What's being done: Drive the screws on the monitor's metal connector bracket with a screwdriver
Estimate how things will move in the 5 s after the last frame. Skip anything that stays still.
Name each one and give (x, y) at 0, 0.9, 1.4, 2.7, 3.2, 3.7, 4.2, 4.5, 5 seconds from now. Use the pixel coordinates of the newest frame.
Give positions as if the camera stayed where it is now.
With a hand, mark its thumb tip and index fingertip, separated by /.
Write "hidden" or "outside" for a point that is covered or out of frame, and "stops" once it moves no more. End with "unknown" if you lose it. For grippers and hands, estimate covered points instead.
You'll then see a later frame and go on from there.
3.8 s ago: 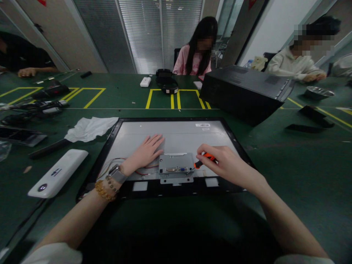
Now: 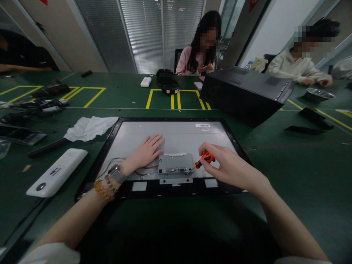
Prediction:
right hand: (200, 163)/(201, 159) (197, 158)/(199, 158) (199, 164)/(200, 162) (209, 166)/(202, 161) (205, 160)/(203, 157) (204, 162)/(202, 160) (204, 164)/(198, 162) (197, 160)/(197, 159) (198, 156)/(199, 159)

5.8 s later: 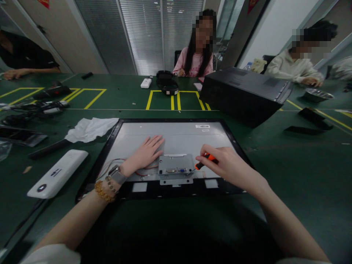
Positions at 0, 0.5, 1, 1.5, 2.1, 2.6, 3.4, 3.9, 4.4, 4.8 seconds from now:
right hand: (197, 158)/(202, 161) (200, 163)/(196, 157) (200, 162)/(198, 158) (199, 158)/(201, 160) (198, 160)/(200, 161) (201, 166)/(199, 161) (198, 163)/(201, 161) (200, 167)/(199, 159) (204, 167)/(203, 165) (205, 167)/(202, 166)

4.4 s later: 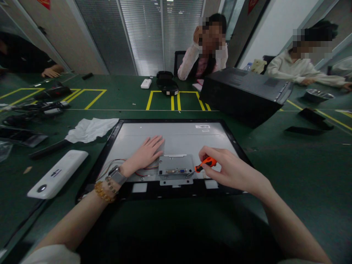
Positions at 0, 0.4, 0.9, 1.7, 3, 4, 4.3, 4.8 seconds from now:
right hand: (204, 167)/(203, 165) (205, 168)/(202, 166) (207, 165)/(201, 162) (209, 165)/(202, 161) (203, 168)/(199, 164) (204, 166)/(199, 161) (199, 161)/(201, 161) (203, 165)/(199, 161)

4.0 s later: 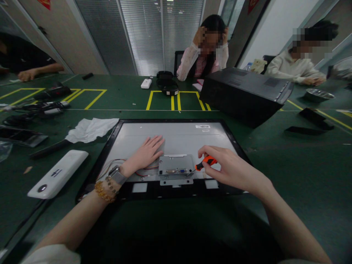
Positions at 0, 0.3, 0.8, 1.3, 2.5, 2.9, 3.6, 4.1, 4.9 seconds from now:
right hand: (204, 165)/(200, 161) (199, 161)/(201, 161) (203, 165)/(199, 161) (203, 165)/(198, 162) (201, 165)/(199, 160) (201, 165)/(200, 161) (196, 167)/(199, 162) (204, 164)/(200, 163) (201, 161)/(200, 159)

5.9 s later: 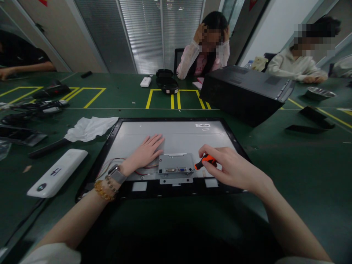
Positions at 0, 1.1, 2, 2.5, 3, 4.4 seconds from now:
right hand: (202, 163)/(201, 162) (209, 165)/(204, 164) (200, 155)/(201, 156) (208, 161)/(205, 161) (196, 163)/(199, 160) (196, 157)/(201, 156)

